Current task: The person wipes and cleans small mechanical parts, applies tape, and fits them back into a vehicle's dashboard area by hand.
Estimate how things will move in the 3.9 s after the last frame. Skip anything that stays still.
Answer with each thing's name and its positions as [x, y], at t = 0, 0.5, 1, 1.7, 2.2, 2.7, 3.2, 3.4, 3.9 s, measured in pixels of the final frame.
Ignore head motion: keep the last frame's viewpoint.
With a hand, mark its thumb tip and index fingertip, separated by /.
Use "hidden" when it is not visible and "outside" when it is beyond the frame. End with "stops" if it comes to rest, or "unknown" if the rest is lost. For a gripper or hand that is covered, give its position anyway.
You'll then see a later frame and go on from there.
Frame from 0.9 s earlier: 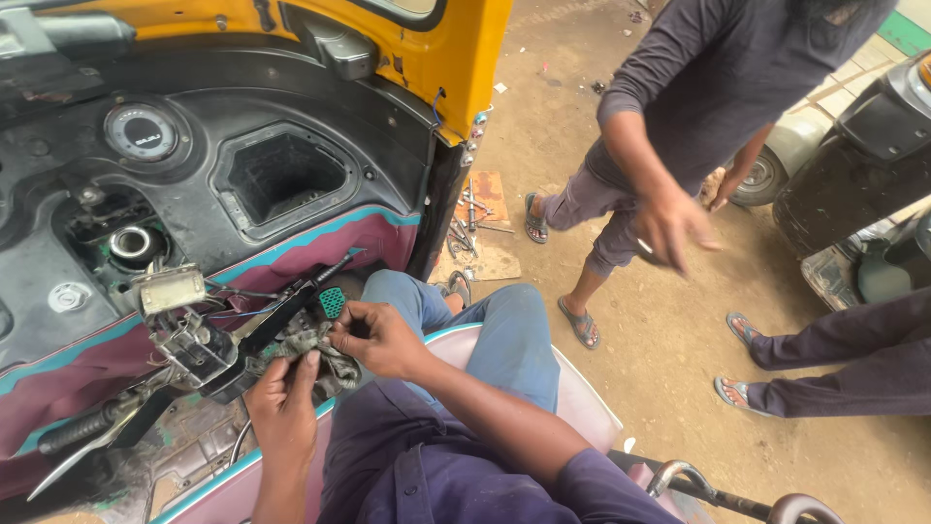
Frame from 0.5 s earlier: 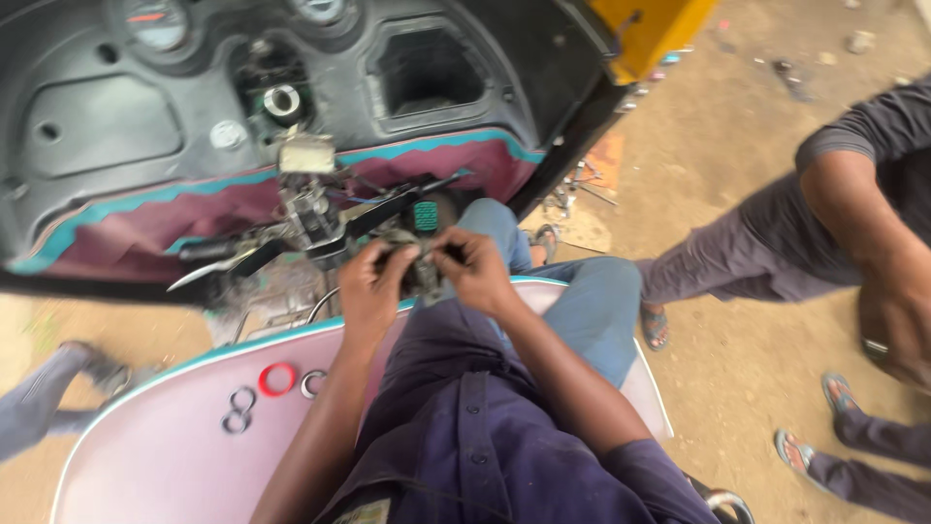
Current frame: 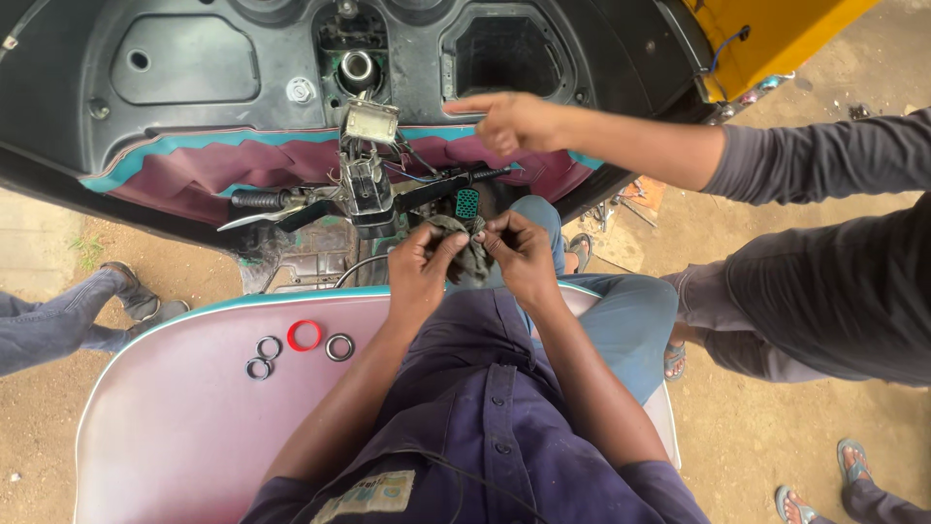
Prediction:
dirty grey-green rag: [464, 252] [459, 252] [451, 259] [464, 262] [443, 241] [456, 256] [457, 255] [447, 243] [435, 242]
left hand: [462, 240]/[461, 240] [460, 237]/[452, 240] [450, 237]/[443, 243] [464, 250]/[454, 247] [454, 239]/[452, 240] [450, 245]/[445, 247] [453, 244]/[435, 243] [442, 226]/[435, 234] [428, 223]/[425, 223]
right hand: [480, 236]/[487, 238] [477, 246]/[478, 244] [471, 252]/[469, 243] [473, 236]/[483, 242] [476, 235]/[471, 229] [458, 236]/[462, 230] [463, 243]/[467, 236] [461, 225]/[463, 226] [453, 226]/[453, 223]

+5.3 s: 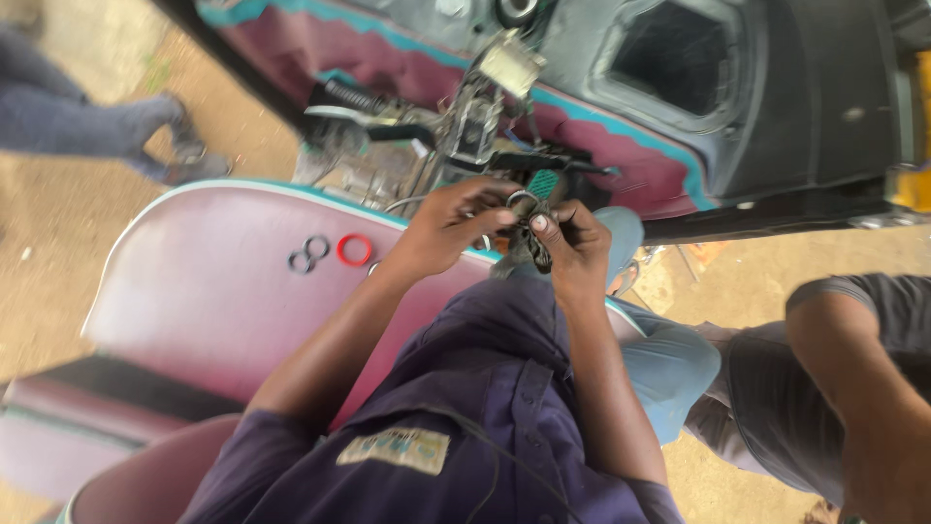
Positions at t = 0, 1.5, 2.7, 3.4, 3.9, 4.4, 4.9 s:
dirty grey-green rag: [528, 243] [452, 222] [460, 213] [456, 212] [456, 195] [444, 213] [377, 224]
shiny metal bearing ring: [521, 204] [265, 228] stops
left hand: [502, 211]/[507, 190] [459, 197]/[445, 200] [463, 203]/[457, 199] [452, 186]/[443, 201] [438, 153]/[462, 167] [433, 158]/[439, 170] [398, 209]/[402, 175]
right hand: [541, 224]/[547, 229] [725, 139]/[736, 116] [713, 98]/[719, 81] [569, 174]/[564, 173] [489, 191]/[459, 165] [412, 220]/[419, 193] [771, 204]/[731, 141]

